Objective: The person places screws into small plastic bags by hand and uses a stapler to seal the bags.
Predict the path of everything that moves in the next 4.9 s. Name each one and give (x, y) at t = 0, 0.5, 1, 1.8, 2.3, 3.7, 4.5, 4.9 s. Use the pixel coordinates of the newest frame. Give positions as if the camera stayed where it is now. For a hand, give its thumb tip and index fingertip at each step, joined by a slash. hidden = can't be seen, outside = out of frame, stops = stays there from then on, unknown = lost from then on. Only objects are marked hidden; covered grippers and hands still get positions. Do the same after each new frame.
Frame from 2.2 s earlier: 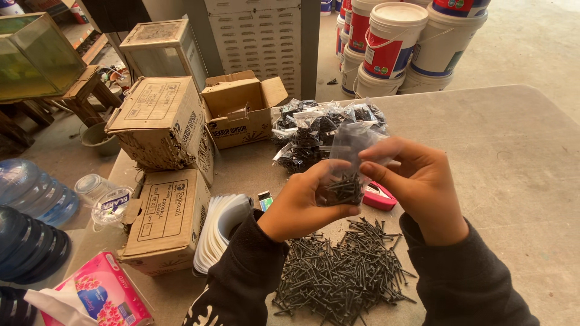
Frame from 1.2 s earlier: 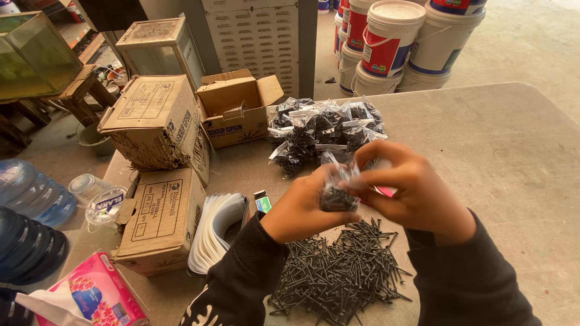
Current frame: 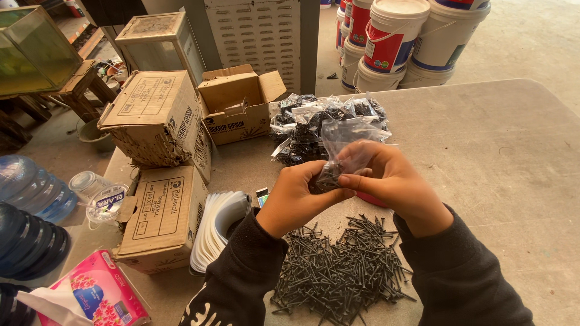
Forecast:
clear plastic bag filled with black screws: (341, 161) (338, 159) (326, 177) (336, 185) (320, 187) (329, 194) (321, 187) (324, 193)
left hand: (350, 194)/(342, 177) (351, 189)/(345, 173) (333, 166)/(330, 160) (325, 175)/(321, 176) (324, 162)/(322, 160) (316, 164)/(322, 162) (319, 166)/(321, 154) (302, 168)/(317, 170)
right hand: (335, 179)/(336, 161) (347, 155)/(350, 154) (328, 165)/(330, 155) (352, 170)/(353, 166) (334, 185)/(334, 173) (352, 177)/(360, 179) (343, 178)/(347, 153) (346, 176)/(350, 178)

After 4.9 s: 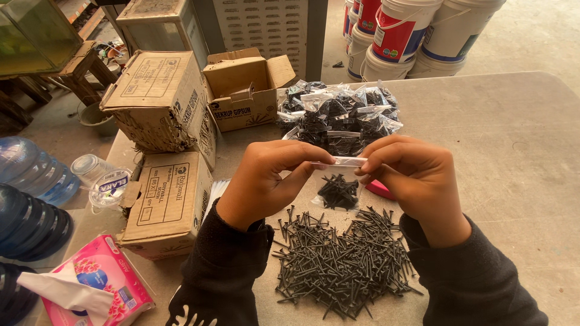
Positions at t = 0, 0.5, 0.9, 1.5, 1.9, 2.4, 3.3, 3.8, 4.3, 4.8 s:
clear plastic bag filled with black screws: (338, 185) (337, 183) (335, 180) (339, 187) (328, 179) (329, 218) (325, 239) (332, 233) stops
pink stapler: (380, 188) (380, 188) (380, 188) (380, 188) (380, 188) (380, 188) (381, 173) (352, 173) (346, 184) (348, 193)
left hand: (316, 158)/(332, 160) (323, 170)/(333, 158) (321, 156)/(333, 148) (314, 169)/(329, 170) (320, 163)/(328, 149) (331, 210)/(335, 197) (321, 218)/(323, 211) (329, 218)/(332, 217) (329, 219)/(334, 215) (325, 217)/(328, 213)
right hand: (360, 168)/(365, 170) (361, 162)/(355, 171) (357, 165)/(359, 148) (359, 164)/(357, 174) (348, 174)/(346, 171) (345, 207)/(345, 190) (379, 201)/(378, 182) (370, 224)/(356, 207) (357, 222)/(349, 212) (363, 235)/(364, 220)

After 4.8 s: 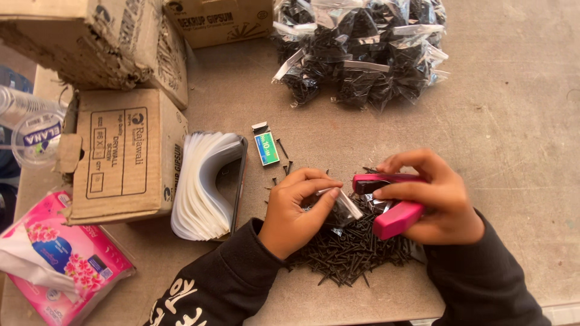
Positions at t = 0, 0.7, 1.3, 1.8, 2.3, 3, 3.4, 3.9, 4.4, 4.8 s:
clear plastic bag filled with black screws: (340, 210) (326, 216) (325, 211) (322, 211) (315, 216) (304, 216) (307, 212) (311, 218) (316, 204) (328, 202)
pink stapler: (391, 204) (347, 214) (356, 197) (328, 197) (337, 193) (350, 188) (336, 194) (337, 194) (347, 193) (364, 185)
left hand: (336, 189)/(340, 184) (341, 201)/(340, 192) (333, 194)/(332, 190) (339, 194)/(338, 183) (340, 200)/(338, 187) (332, 197)/(328, 191) (350, 229)/(339, 188) (352, 220)/(337, 203) (336, 199)/(335, 184) (337, 200)/(336, 187)
right hand: (381, 214)/(385, 198) (372, 216)/(353, 202) (374, 197)/(366, 187) (363, 220)/(345, 187) (375, 222)/(358, 162) (371, 212)/(373, 151) (375, 211)/(357, 162) (361, 177)/(359, 183) (360, 189)/(353, 155) (384, 170)/(364, 140)

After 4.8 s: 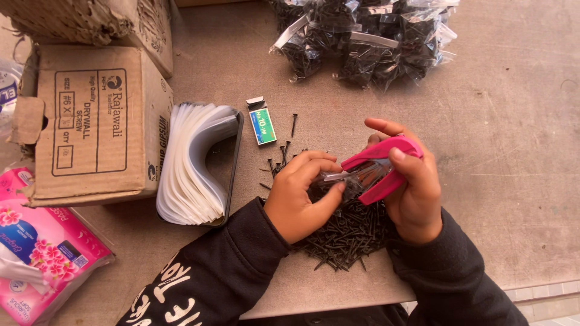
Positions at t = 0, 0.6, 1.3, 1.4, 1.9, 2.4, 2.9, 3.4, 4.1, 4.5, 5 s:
clear plastic bag filled with black screws: (335, 186) (324, 176) (335, 160) (335, 163) (322, 159) (343, 52) (339, 55) (344, 68) stops
pink stapler: (382, 168) (415, 128) (429, 133) stops
pile of loose black screws: (341, 225) (341, 225) (341, 225) (341, 225) (341, 225) (341, 225) (341, 225) (354, 212) (341, 222) (346, 210) (341, 211)
left hand: (340, 184)/(340, 170) (311, 150)/(319, 146) (331, 166)/(316, 129) (331, 167)/(323, 153) (333, 180)/(304, 139) (334, 98)/(337, 59) (325, 105)/(331, 62) (356, 176)/(333, 144) (328, 182)/(339, 135) outside/(308, 222) (316, 274)/(298, 192)
right hand: (396, 153)/(372, 121) (422, 107)/(423, 110) (355, 158)/(344, 138) (348, 160)/(344, 141) (334, 166)/(326, 167) (343, 78)/(355, 53) (355, 98)/(342, 66) (396, 195)/(386, 158) (367, 194)/(354, 166) (405, 260)/(405, 176) (380, 256)/(370, 178)

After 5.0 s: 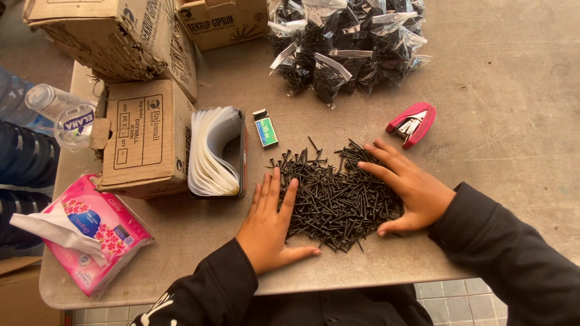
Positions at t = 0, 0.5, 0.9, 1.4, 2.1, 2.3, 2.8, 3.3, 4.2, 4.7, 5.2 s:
empty clear plastic bag: hidden hidden hidden hidden hidden hidden hidden hidden (205, 146) (345, 179) (337, 155)
pile of loose black screws: (337, 196) (342, 195) (340, 196) (340, 195) (335, 197) (336, 197) (333, 181) (344, 209) stops
left hand: (320, 256)/(296, 179) (330, 252)/(317, 169) (332, 250)/(328, 165) (329, 258)/(290, 168) (329, 247)/(298, 182) (327, 245)/(304, 180) (344, 256)/(329, 185) (258, 190)/(232, 164) (227, 171)/(212, 185) (309, 182)/(311, 183) (344, 151)/(332, 153)
right hand: (378, 237)/(360, 165) (368, 234)/(350, 161) (352, 215)/(341, 158) (380, 196)/(384, 155) (359, 216)/(364, 171) (358, 215)/(361, 171) (328, 232)/(327, 181) (249, 153)/(236, 163) (216, 146)/(209, 152) (360, 160)/(354, 158) (336, 179)/(361, 169)

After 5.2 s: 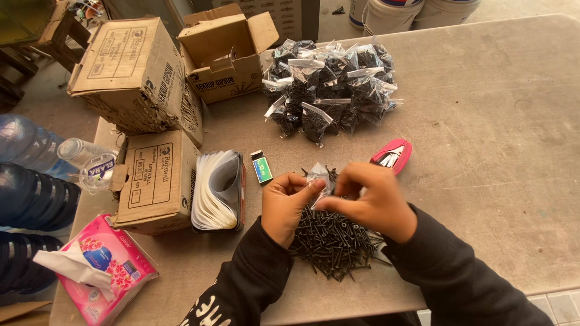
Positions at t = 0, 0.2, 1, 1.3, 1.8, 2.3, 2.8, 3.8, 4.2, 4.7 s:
empty clear plastic bag: (318, 184) (319, 181) (325, 186) (323, 187) (320, 186) (327, 185) (321, 194) (305, 194) (308, 198) (311, 198)
left hand: (325, 180)/(315, 182) (324, 182)/(318, 185) (323, 190)/(319, 195) (309, 186)/(319, 190) (315, 190)/(323, 177) (322, 193)/(317, 178) (297, 174)/(305, 180) (326, 207)/(311, 174) (330, 215)/(309, 185) (330, 202)/(312, 183)
right hand: (316, 204)/(338, 195) (312, 200)/(320, 192) (343, 181)/(351, 168) (334, 181)/(336, 172) (324, 189)/(323, 191) (322, 185)/(327, 189) (327, 205)/(321, 177) (336, 218)/(334, 218) (347, 206)/(350, 198) (322, 187)/(320, 180)

